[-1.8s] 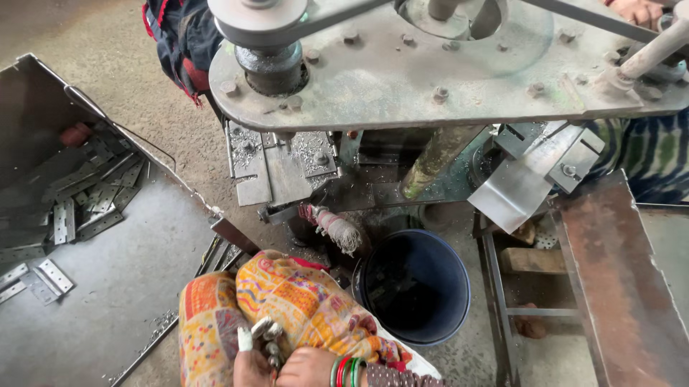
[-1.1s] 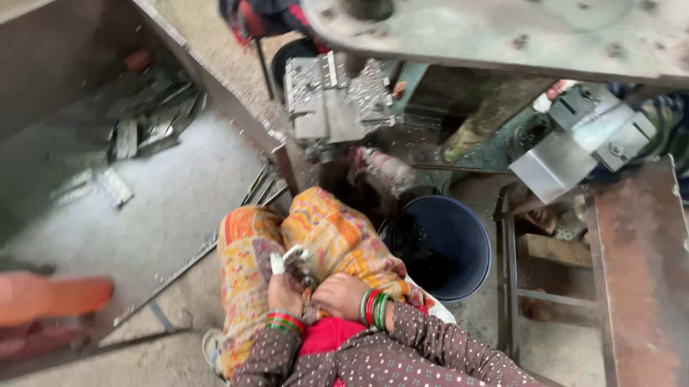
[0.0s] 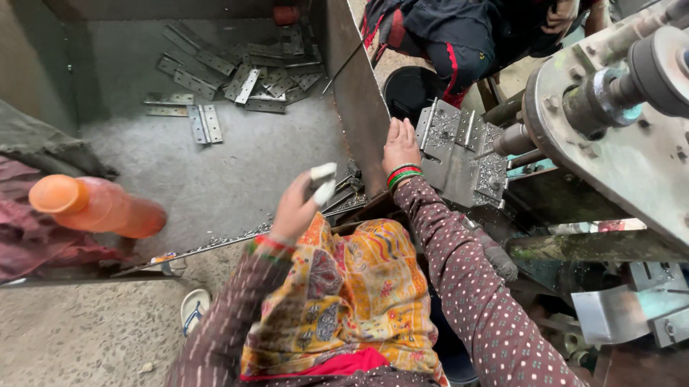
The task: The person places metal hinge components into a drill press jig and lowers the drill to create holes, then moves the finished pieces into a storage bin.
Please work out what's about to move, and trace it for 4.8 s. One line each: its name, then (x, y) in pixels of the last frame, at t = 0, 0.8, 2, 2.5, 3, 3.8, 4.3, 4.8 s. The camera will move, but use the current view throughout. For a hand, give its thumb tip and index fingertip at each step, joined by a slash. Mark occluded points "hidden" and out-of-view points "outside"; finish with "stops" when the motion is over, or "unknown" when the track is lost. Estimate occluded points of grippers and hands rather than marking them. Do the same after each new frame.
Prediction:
bent wire hook: (344, 67) hidden (262, 149) (262, 173) (296, 64) (294, 36) (297, 42) (285, 96)
left hand: (329, 186)/(330, 165) (382, 29)/(387, 21) (243, 210)/(245, 204) (250, 224)/(235, 206) (290, 118)/(286, 105) (295, 71)/(291, 64) (307, 67)/(302, 75) (276, 139)/(276, 132)

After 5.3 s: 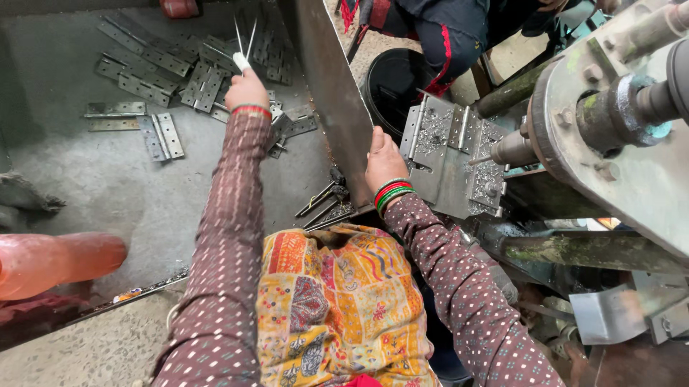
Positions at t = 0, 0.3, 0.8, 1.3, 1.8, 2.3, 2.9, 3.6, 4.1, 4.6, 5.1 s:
bent wire hook: (244, 45) (270, 77) (241, 91) (212, 73) (208, 176) (86, 55) (200, 157) (176, 177) (156, 193) (128, 83) (223, 130)
pile of steel hinges: (199, 84) (207, 80) (214, 112) (216, 112) (217, 141) (236, 144) (231, 155) (242, 163) (222, 165) (235, 158) (225, 157)
left hand: (247, 83)/(243, 78) (262, 121)/(261, 115) (222, 173)/(223, 164) (216, 119)/(212, 109) (202, 242)/(196, 226) (121, 87)/(100, 79) (196, 217)/(193, 208) (114, 124)/(101, 120) (171, 258)/(165, 250) (153, 126)/(147, 123) (223, 195)/(221, 187)

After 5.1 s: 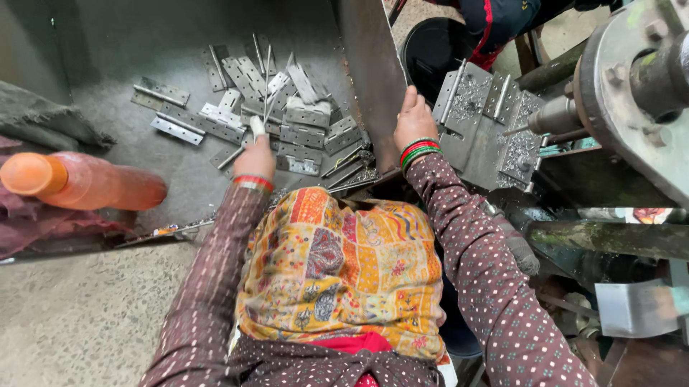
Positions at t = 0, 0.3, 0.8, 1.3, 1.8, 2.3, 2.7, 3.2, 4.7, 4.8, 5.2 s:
bent wire hook: (265, 86) (250, 153) (201, 87) (173, 175) outside (132, 152) (412, 23) hidden (470, 109) stops
steel butt hinge: hidden hidden hidden hidden hidden hidden hidden hidden (340, 120) (326, 109) (297, 192)
pile of steel hinges: (264, 113) (253, 126) (262, 129) (267, 134) stops
left hand: (259, 148)/(257, 141) (231, 210)/(231, 197) (216, 141)/(212, 137) (198, 246)/(189, 229) (6, 326)/outside (182, 171)/(164, 134) (392, 40)/(369, 8) (304, 133)/(299, 114) (327, 127)/(322, 129) (311, 126)/(308, 122) (281, 192)/(279, 180)
right hand: (400, 115)/(412, 85) (396, 116)/(408, 84) (399, 121)/(411, 90) (404, 124)/(414, 96) (402, 127)/(415, 105) (407, 118)/(415, 89) (410, 115)/(419, 89) (399, 112)/(406, 86) (392, 121)/(404, 96) (398, 117)/(409, 92) (398, 142)/(408, 117)

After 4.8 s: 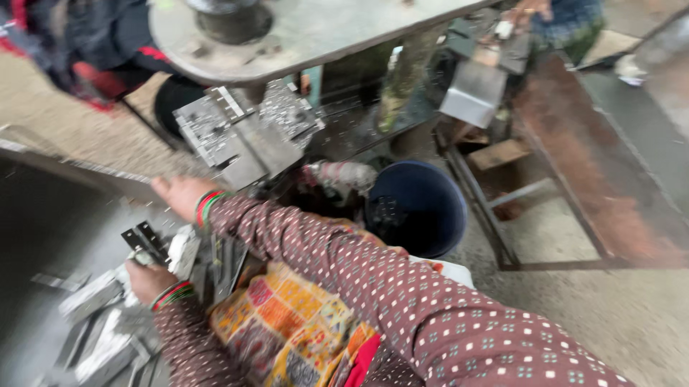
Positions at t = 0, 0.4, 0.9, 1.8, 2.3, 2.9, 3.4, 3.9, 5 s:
steel butt hinge: (145, 243) (179, 320) (174, 320) (178, 350) (241, 341) (248, 338) (238, 342) (230, 339) (274, 140)
cloth-wrapped drill press lever: (344, 176) (344, 176) (331, 177) (328, 171) (329, 172) (334, 172) stops
left hand: (149, 264)/(144, 264) (160, 336)/(157, 328) (161, 337)/(141, 332) (163, 370)/(143, 361) (226, 355)/(210, 347) (230, 351)/(215, 342) (223, 355)/(208, 346) (213, 356)/(200, 348) (285, 190)/(261, 178)
right hand: (176, 197)/(160, 178) (198, 210)/(182, 189) (338, 169)/(345, 163) (343, 161)/(343, 159) (346, 164)/(345, 162) (352, 164)/(351, 161) (357, 165)/(355, 161) (357, 164)/(354, 159) (348, 169)/(352, 166)

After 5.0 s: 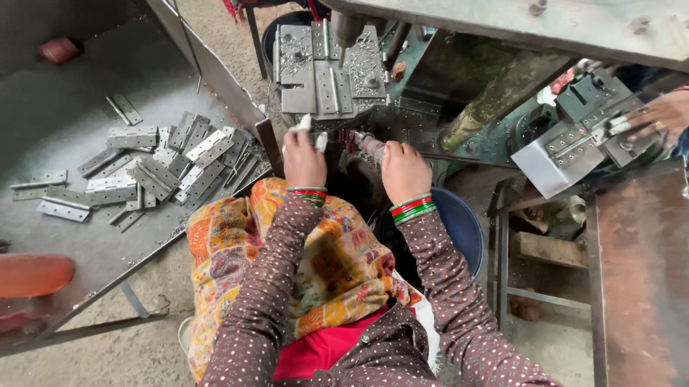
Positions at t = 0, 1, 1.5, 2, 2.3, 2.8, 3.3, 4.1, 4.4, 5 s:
steel butt hinge: (333, 89) (325, 79) (327, 79) (327, 66) (323, 60) (324, 54) (323, 54) (321, 77) (318, 95) (329, 81)
cloth-wrapped drill press lever: (374, 149) (366, 172) (368, 189) (368, 182) (367, 179) (368, 179) (365, 184) (365, 180) (365, 179) (368, 187)
left hand: (319, 140)/(303, 118) (328, 110)/(322, 103) (329, 104)/(324, 99) (327, 99)/(323, 95) (322, 87)/(319, 84) (324, 89)/(322, 89) (322, 93)/(321, 95) (322, 95)/(320, 88) (317, 117)/(300, 101) (329, 102)/(324, 94)
right hand: (385, 148)/(391, 148) (363, 189)/(383, 183) (366, 208)/(381, 193) (366, 214)/(381, 188) (369, 207)/(382, 184) (372, 203)/(384, 180) (367, 212)/(380, 184) (367, 201)/(380, 179) (367, 202)/(380, 179) (371, 217)/(384, 189)

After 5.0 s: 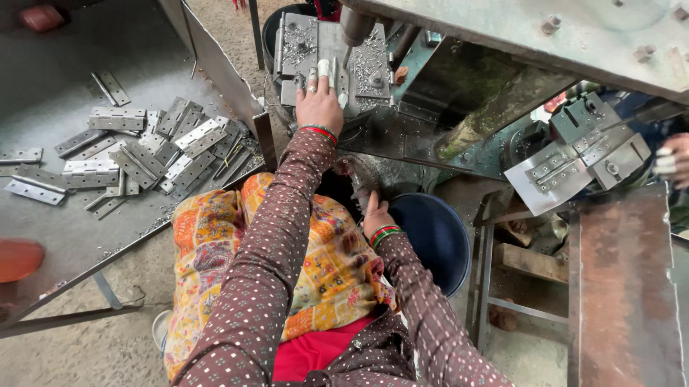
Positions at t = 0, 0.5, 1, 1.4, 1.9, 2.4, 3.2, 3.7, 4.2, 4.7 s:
steel butt hinge: (334, 77) (334, 67) (329, 56) (328, 52) hidden hidden hidden hidden hidden hidden
steel butt hinge: hidden hidden hidden (196, 128) (196, 128) (196, 128) (193, 121) (196, 121) (191, 108) (337, 93)
left hand: (332, 99)/(328, 90) (331, 89)/(328, 84) (325, 81)/(322, 78) (323, 88)/(321, 86) (327, 115)/(328, 110) (199, 152)/(197, 141) (211, 148)/(206, 139) (207, 143)/(204, 140) (194, 110)/(177, 96) (329, 106)/(312, 81)
right hand: (364, 218)/(379, 191) (365, 215)/(378, 190) (366, 208)/(377, 185) (369, 209)/(379, 184) (369, 213)/(383, 188) (370, 204)/(381, 180) stops

